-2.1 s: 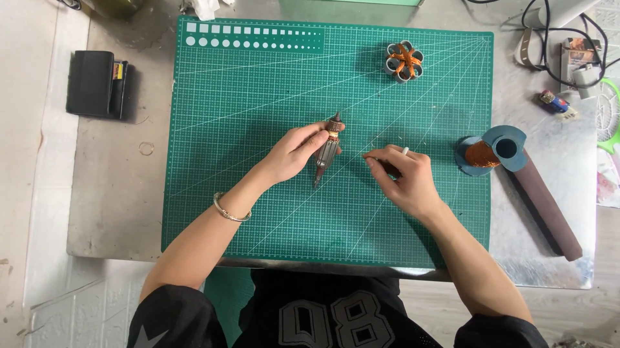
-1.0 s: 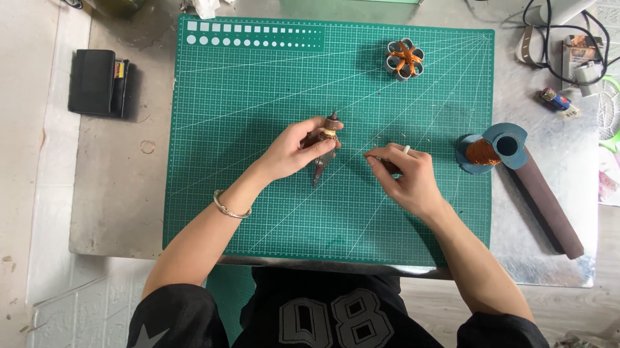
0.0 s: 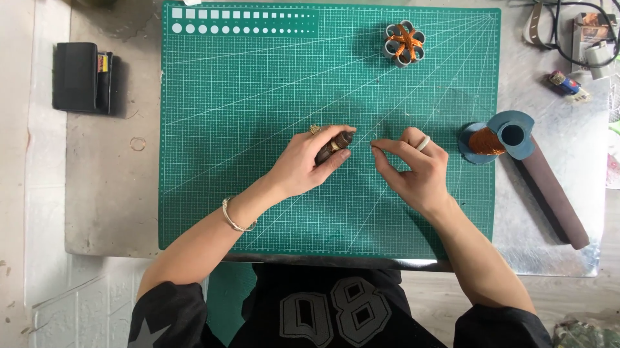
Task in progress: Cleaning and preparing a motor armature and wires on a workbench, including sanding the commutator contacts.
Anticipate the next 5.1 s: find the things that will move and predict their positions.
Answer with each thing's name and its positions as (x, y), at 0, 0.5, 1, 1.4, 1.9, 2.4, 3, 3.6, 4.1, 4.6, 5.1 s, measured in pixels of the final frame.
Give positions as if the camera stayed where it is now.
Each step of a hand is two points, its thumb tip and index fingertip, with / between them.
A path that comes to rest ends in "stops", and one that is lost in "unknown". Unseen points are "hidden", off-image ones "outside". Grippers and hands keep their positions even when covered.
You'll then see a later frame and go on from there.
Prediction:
metal motor armature: (329, 151) (330, 151) (329, 151) (328, 153) (328, 160) (330, 162) (329, 164) (326, 159) (322, 160) stops
left hand: (350, 153)/(354, 132) (351, 153)/(355, 135) (351, 155)/(356, 136) (350, 156)/(355, 143) (348, 158)/(344, 160) (350, 160)/(345, 162) (351, 170)/(345, 163) (350, 162)/(339, 167) (345, 162)/(339, 169) (345, 163)/(339, 170) (336, 159)/(342, 164)
right hand: (375, 145)/(373, 145) (375, 146)/(373, 146) (372, 148)/(369, 146) (368, 153)/(367, 150) (362, 157)/(359, 143) (359, 156)/(355, 153) (360, 160)/(360, 158) stops

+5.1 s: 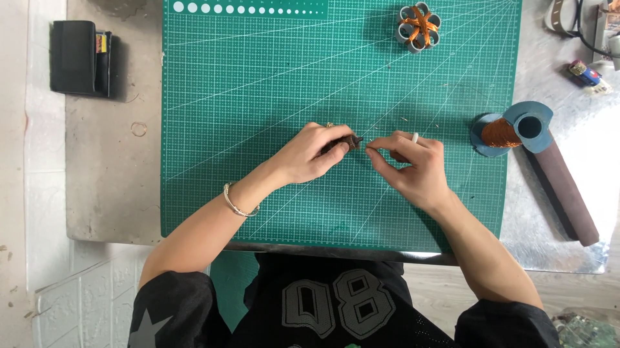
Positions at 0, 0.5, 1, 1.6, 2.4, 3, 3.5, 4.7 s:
metal motor armature: (332, 146) (338, 140) (336, 127) (296, 63) stops
small folded sandpaper piece: (398, 157) (403, 155) (397, 155) (401, 153) (391, 158) (386, 164) (404, 162) (415, 149)
thin wire strand: hidden hidden hidden hidden (359, 146) (357, 150) (357, 149) (372, 127)
left hand: (345, 148)/(351, 154) (356, 145)/(360, 119) (356, 140)/(357, 141) (354, 137)/(357, 139) (353, 143)/(358, 147) (353, 147)/(352, 151) (332, 134)/(333, 137) (343, 120)/(343, 118)
right hand: (369, 149)/(367, 149) (375, 145)/(373, 141) (370, 146)/(368, 146) (374, 143)/(369, 145) (367, 149)/(360, 150) (362, 151)/(355, 156) (375, 146)/(366, 151) (388, 136)/(383, 134)

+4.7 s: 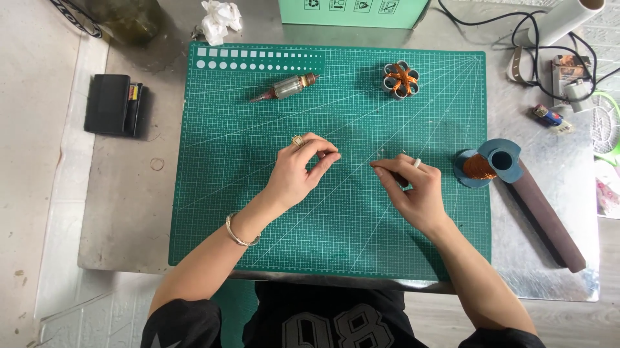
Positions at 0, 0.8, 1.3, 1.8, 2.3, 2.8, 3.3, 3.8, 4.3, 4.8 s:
small folded sandpaper piece: (399, 179) (396, 183) (408, 181) (393, 186) (387, 196) (417, 177) (405, 186) (397, 189) (397, 186) (406, 180)
thin wire strand: (361, 160) (360, 174) (366, 165) (362, 172) (357, 179) (376, 161) (367, 169) (363, 182) (360, 183) (365, 172)
left hand: (337, 155)/(337, 153) (352, 172)/(351, 173) (328, 148)/(332, 152) (355, 178)/(352, 171) (355, 177)/(356, 182) (330, 152)/(332, 156) (347, 173)/(353, 166) (357, 183)/(360, 180) (355, 181)/(355, 181) (349, 177)/(352, 163)
right hand: (376, 167)/(371, 166) (369, 180)/(365, 179) (383, 173)/(380, 171) (371, 175)/(368, 173) (366, 181)/(360, 181) (392, 169)/(389, 166) (379, 175)/(376, 172) (367, 186)/(363, 185) (369, 187)/(362, 191) (379, 178)/(374, 183)

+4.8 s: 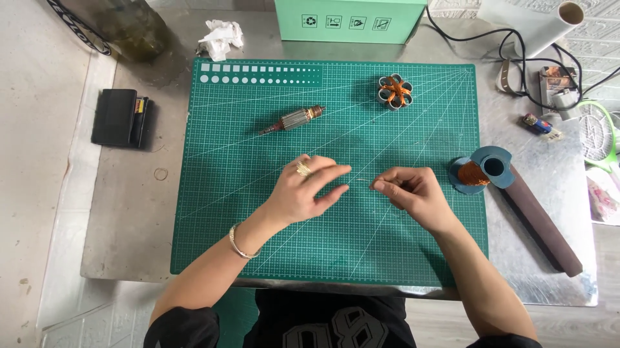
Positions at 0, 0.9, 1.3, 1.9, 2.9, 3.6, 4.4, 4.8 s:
metal motor armature: (294, 120) (294, 120) (294, 120) (294, 120) (294, 120) (294, 120) (297, 119) (337, 161)
small folded sandpaper piece: (402, 187) (397, 189) (399, 190) (392, 193) (392, 192) (384, 197) (413, 175) (400, 181)
thin wire strand: (362, 180) (360, 186) (359, 189) (361, 190) (356, 186) (352, 196) (375, 162) (367, 172)
left hand: (347, 184)/(350, 171) (348, 185)/(353, 184) (345, 185)/(351, 185) (351, 193)/(358, 187) (344, 186)/(345, 185) (344, 193)/(343, 196) (299, 134)/(294, 110) (330, 166)/(341, 156)
right hand: (377, 186)/(372, 190) (372, 190)/(368, 194) (371, 192)/(368, 195) (367, 194)/(361, 196) (367, 191)/(361, 193) (360, 198)/(352, 200) (384, 167)/(380, 171) (377, 173)/(372, 173)

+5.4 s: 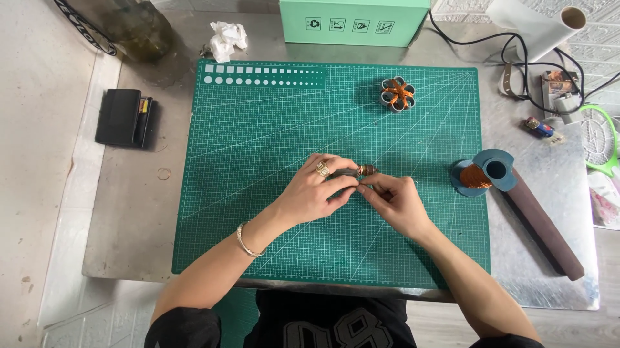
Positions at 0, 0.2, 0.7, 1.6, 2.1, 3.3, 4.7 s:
small folded sandpaper piece: (384, 194) (383, 195) (383, 200) (382, 201) (394, 198) (388, 195) (408, 187)
thin wire strand: (358, 186) (356, 188) (352, 195) (351, 197) (357, 192) (357, 188) (366, 179)
left hand: (353, 188)/(357, 185) (351, 190)/(352, 188) (347, 197)/(345, 197) (346, 194)/(341, 194) (327, 170)/(324, 172) (351, 186)/(353, 184) (346, 184)/(346, 163)
right hand: (363, 191)/(358, 188) (362, 193)/(356, 191) (357, 198)/(352, 197) (356, 198)/(348, 198) (367, 196)/(358, 194) (364, 195)/(356, 192) (381, 183)/(375, 182)

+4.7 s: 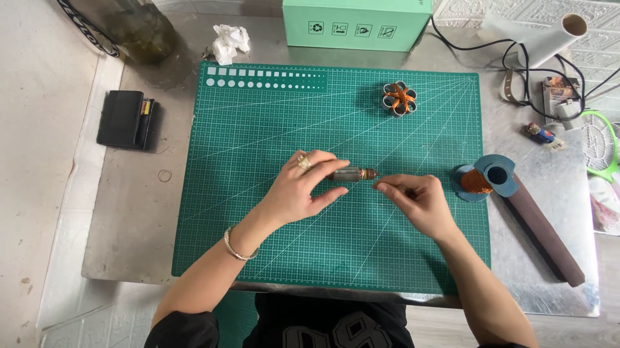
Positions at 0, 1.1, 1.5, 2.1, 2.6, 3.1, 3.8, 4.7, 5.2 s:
small folded sandpaper piece: (408, 192) (397, 196) (395, 197) (395, 197) (410, 190) (395, 197) (393, 199) (402, 187) (386, 202)
thin wire strand: (366, 184) (357, 186) (356, 186) (355, 187) (364, 180) (359, 189) (357, 193) (354, 186) (358, 196)
left hand: (346, 189)/(346, 168) (340, 180)/(343, 180) (340, 180)/(343, 180) (338, 182)/(342, 183) (321, 171)/(327, 173) (352, 187)/(353, 185) (350, 190)/(352, 190) (341, 183)/(343, 183) (350, 194)/(352, 196)
right hand: (381, 188)/(375, 187) (372, 194)/(366, 194) (370, 196)/(364, 196) (370, 196)/(362, 196) (386, 185)/(380, 184) (369, 196)/(361, 193) (366, 198)/(357, 197) (381, 185)/(373, 178) (364, 204)/(356, 205)

